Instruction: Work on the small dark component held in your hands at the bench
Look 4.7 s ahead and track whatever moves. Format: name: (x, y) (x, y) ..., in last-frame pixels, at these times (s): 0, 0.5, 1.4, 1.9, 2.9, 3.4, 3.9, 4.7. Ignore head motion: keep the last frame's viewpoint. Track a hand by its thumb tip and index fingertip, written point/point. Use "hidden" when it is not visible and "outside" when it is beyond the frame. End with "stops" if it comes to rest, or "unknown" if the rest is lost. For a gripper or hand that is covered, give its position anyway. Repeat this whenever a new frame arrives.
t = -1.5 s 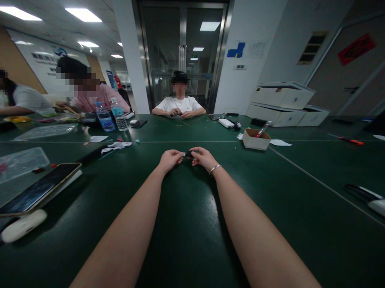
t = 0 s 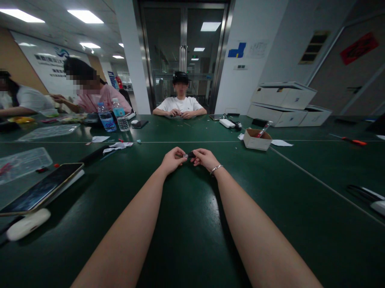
left hand: (188, 159)/(184, 156) (185, 153)/(185, 153) (185, 155)/(186, 153) (183, 153)/(186, 154) (184, 153)/(186, 154) (184, 154)/(187, 154) (187, 157)/(186, 153) (187, 157)/(185, 154)

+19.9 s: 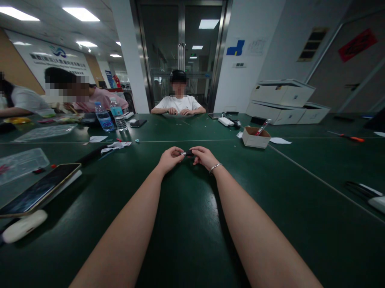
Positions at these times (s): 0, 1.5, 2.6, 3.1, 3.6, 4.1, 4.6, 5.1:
left hand: (186, 157)/(183, 153) (183, 151)/(182, 159) (185, 154)/(183, 152) (182, 151)/(183, 153) stops

